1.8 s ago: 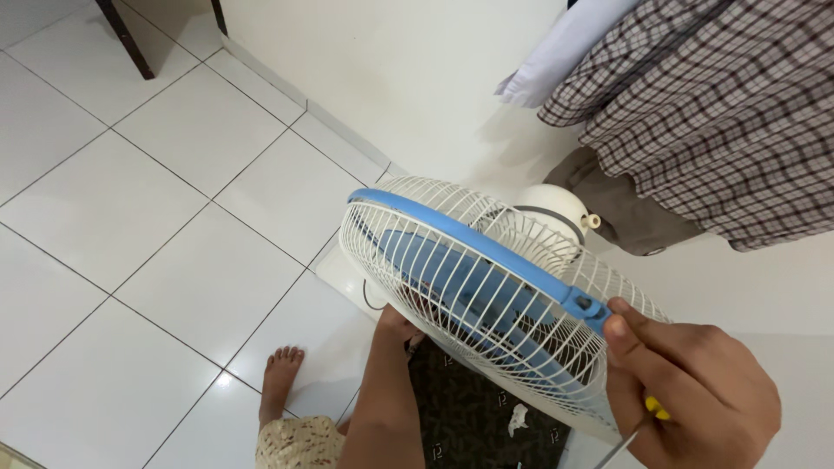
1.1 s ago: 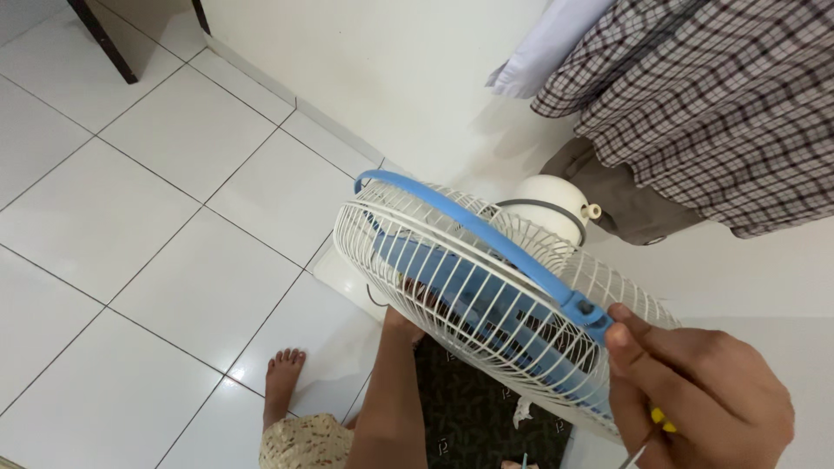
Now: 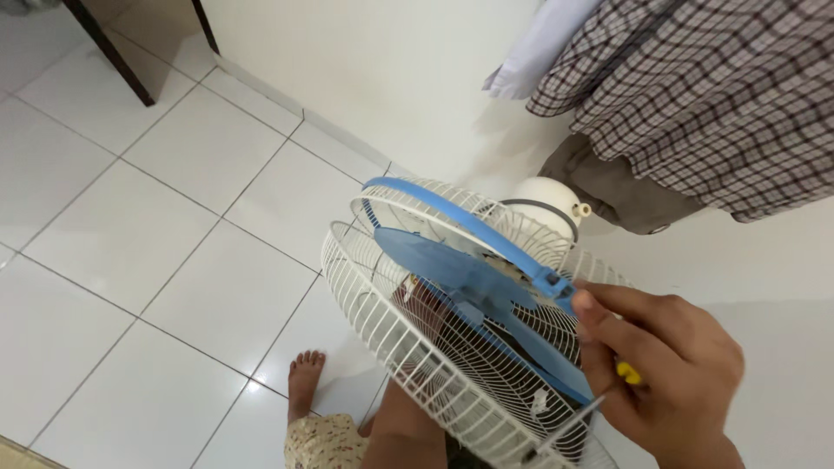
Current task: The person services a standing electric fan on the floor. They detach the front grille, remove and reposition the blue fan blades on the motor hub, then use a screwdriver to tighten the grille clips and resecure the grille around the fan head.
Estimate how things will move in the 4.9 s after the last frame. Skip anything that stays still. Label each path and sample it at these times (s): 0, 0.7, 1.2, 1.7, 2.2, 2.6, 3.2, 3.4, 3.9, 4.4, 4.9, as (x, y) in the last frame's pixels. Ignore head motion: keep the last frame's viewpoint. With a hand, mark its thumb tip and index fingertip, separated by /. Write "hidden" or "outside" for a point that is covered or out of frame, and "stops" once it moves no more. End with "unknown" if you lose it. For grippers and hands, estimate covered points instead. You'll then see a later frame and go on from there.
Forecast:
yellow and black screwdriver: (628, 374) (642, 348) (639, 345) (641, 353) (649, 357) (644, 356) (644, 360) (647, 361) (651, 365) (655, 371) (642, 362)
white wire front fan grille: (437, 371) (472, 295) (469, 298) (475, 296) (479, 299) (477, 300) (476, 303) (477, 302) (478, 305) (477, 307) (471, 302)
blue plastic grille rim ring: (493, 238) (510, 241) (506, 236) (508, 232) (511, 230) (508, 238) (507, 242) (508, 242) (511, 246) (512, 248) (506, 242)
right hand: (585, 313)/(581, 298) (580, 310)/(584, 282) (577, 313)/(585, 285) (582, 305)/(590, 295) (589, 306)/(601, 299) (584, 306)/(593, 299) (583, 304)/(591, 301) (584, 307)/(595, 303) (588, 312)/(598, 305) (593, 313)/(602, 309) (587, 311)/(592, 304)

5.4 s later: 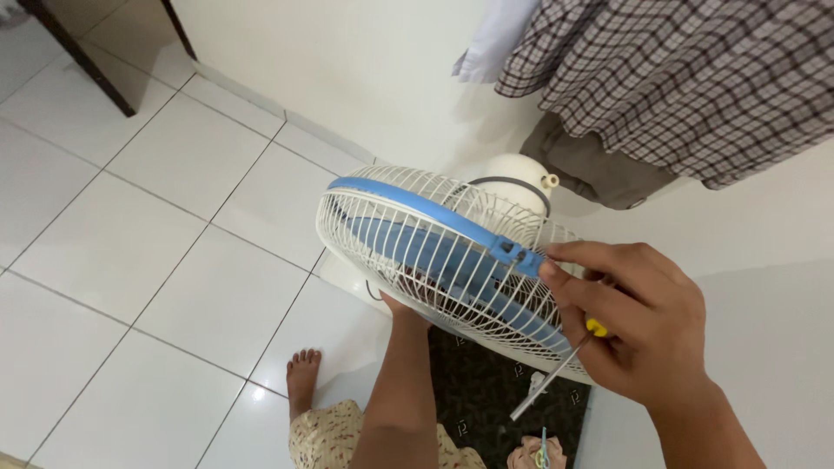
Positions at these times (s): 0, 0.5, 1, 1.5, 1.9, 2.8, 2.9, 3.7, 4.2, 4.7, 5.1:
yellow and black screwdriver: (596, 327) (687, 414) (648, 391) (687, 394) (516, 257) (527, 238) (523, 241) (543, 253) (541, 256) (554, 284) (578, 289)
white wire front fan grille: (440, 293) (450, 293) (438, 275) (451, 284) (457, 278) (479, 288) (481, 285) (482, 287) (470, 293) (450, 297) (451, 288)
blue plastic grille rim ring: (464, 227) (494, 251) (482, 225) (514, 239) (476, 192) (464, 199) (459, 194) (463, 199) (469, 206) (483, 225) (494, 213)
left hand: (380, 266)/(403, 248) (373, 265)/(401, 249) (382, 250)/(421, 232) (393, 252)/(430, 231) (394, 263)/(418, 238) (394, 265)/(410, 244) (393, 263)/(409, 242) (393, 253)/(411, 234) (381, 252)/(400, 232) (380, 260)/(401, 237) (381, 263)/(406, 244)
right hand: (560, 289)/(545, 273) (637, 376)/(663, 350) (630, 363)/(634, 350) (671, 350)/(680, 336) (504, 254)/(491, 182) (496, 219)/(476, 195) (489, 211)/(475, 201) (490, 222)/(482, 205) (485, 224)/(491, 210) (495, 272)/(506, 237) (540, 260)/(523, 219)

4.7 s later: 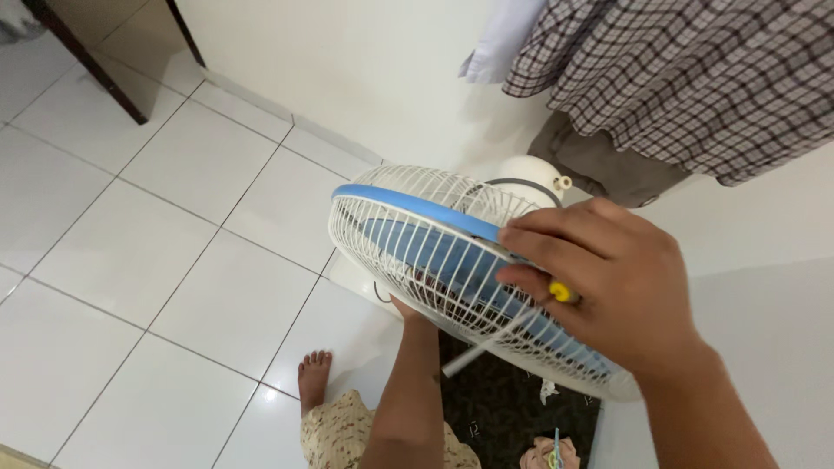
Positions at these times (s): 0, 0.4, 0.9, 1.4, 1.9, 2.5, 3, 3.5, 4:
yellow and black screwdriver: (560, 290) (585, 295) (653, 350) (686, 383) (682, 382) (606, 405) (606, 396) (599, 420) (597, 417)
white wire front fan grille: (459, 300) (459, 291) (456, 296) (450, 290) (437, 287) (413, 279) (407, 270) (396, 276) (395, 275)
blue plastic grille rim ring: (489, 231) (499, 219) (504, 222) (503, 239) (498, 244) (449, 241) (451, 232) (448, 245) (446, 244)
left hand: (388, 264)/(408, 241) (389, 266)/(414, 247) (381, 262)/(406, 242) (385, 249)/(416, 226) (389, 246)/(422, 228) (398, 241)/(430, 230) (406, 239)/(437, 231) (421, 245)/(449, 243) (421, 246)/(448, 244)
right hand: (501, 278)/(511, 243) (547, 266)/(529, 225) (596, 320)/(623, 272) (637, 366)/(655, 349) (637, 364)/(662, 355) (581, 387)/(598, 362) (586, 374)/(591, 367) (581, 395)/(592, 378) (587, 389)/(590, 376)

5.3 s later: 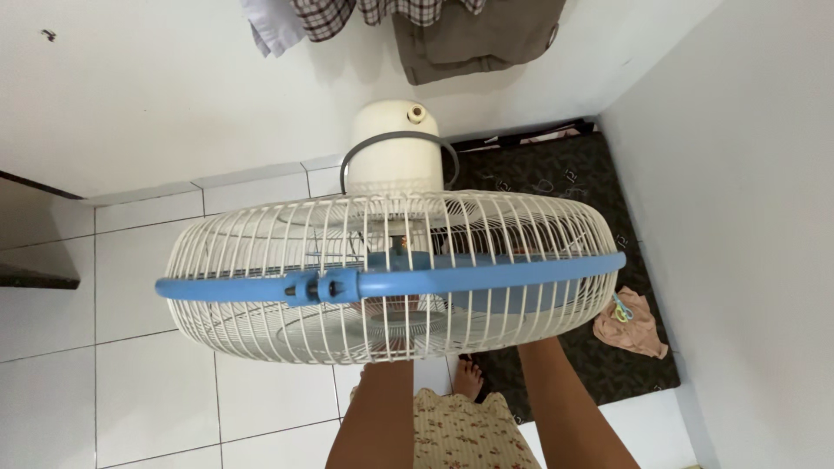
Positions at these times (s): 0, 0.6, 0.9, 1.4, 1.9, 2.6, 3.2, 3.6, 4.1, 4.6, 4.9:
yellow and black screwdriver: hidden hidden hidden (513, 295) (598, 258) (628, 245) (589, 284) (548, 297) (549, 280) (544, 284) (539, 270)
white wire front fan grille: (391, 326) (419, 313) (427, 301) (429, 276) (411, 274) (412, 278) (390, 326) stops
blue plastic grille rim ring: (391, 283) (418, 274) (425, 262) (428, 233) (405, 231) (404, 220) (385, 249) (377, 278) (385, 285) stops
left hand: (365, 258)/(385, 238) (357, 254)/(374, 235) (310, 256)/(325, 235) (270, 266)/(282, 242) (219, 292)/(220, 261) (231, 283)/(220, 247) (356, 280)/(337, 247) (381, 296)/(360, 261) (390, 305)/(373, 276) (387, 308)/(371, 279) (383, 307)/(368, 274)
right hand: (539, 248)/(519, 234) (552, 241)/(529, 228) (552, 226)/(529, 212) (553, 239)/(532, 236) (591, 234)/(581, 211) (599, 221)/(592, 196) (559, 254)/(566, 212) (558, 324)/(564, 283) (581, 302)/(560, 266) (567, 296)/(550, 262) (595, 287)/(596, 241)

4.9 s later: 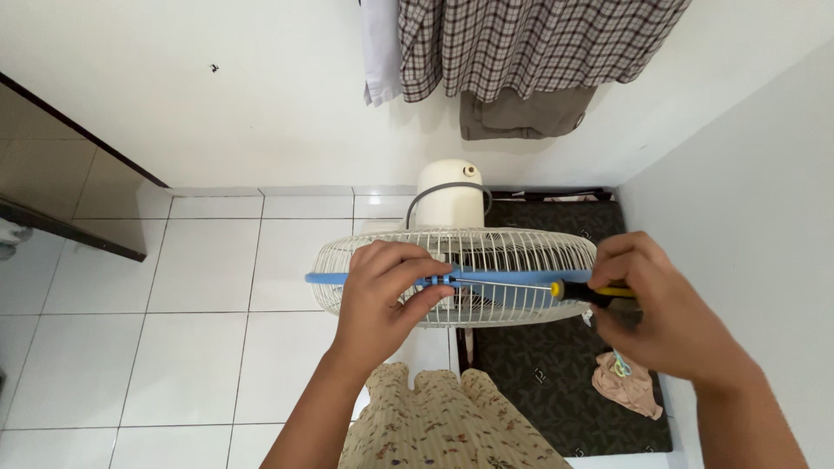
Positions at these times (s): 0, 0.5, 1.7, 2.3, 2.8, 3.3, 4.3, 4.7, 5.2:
yellow and black screwdriver: (556, 289) (555, 277) (557, 275) (557, 272) (556, 271) (550, 274) (544, 273) (539, 270) (545, 273)
right hand: (594, 308)/(597, 274) (627, 289)/(640, 247) (644, 281)/(640, 252) (641, 268)/(639, 253) (636, 274)/(634, 252) (613, 287)/(625, 258) (608, 286)/(617, 254) (622, 256)/(592, 251) (629, 241)/(597, 258)

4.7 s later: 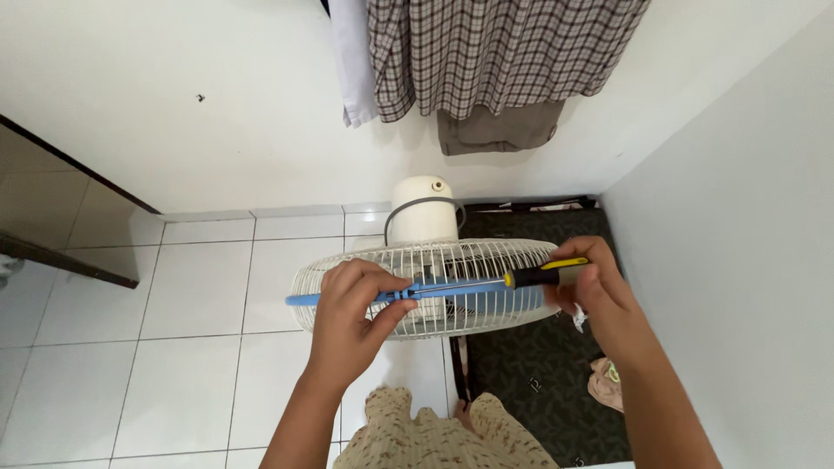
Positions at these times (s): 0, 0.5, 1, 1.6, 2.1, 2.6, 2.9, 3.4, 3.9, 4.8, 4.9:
right hand: (586, 262)/(559, 258) (595, 246)/(567, 265) (591, 254)/(571, 271) (588, 259)/(559, 258) (576, 274)/(560, 263) (586, 260)/(560, 271) (586, 282)/(575, 238) (569, 291)/(567, 261) (571, 270)/(557, 263) (560, 261)/(551, 297) (559, 267)/(550, 275)

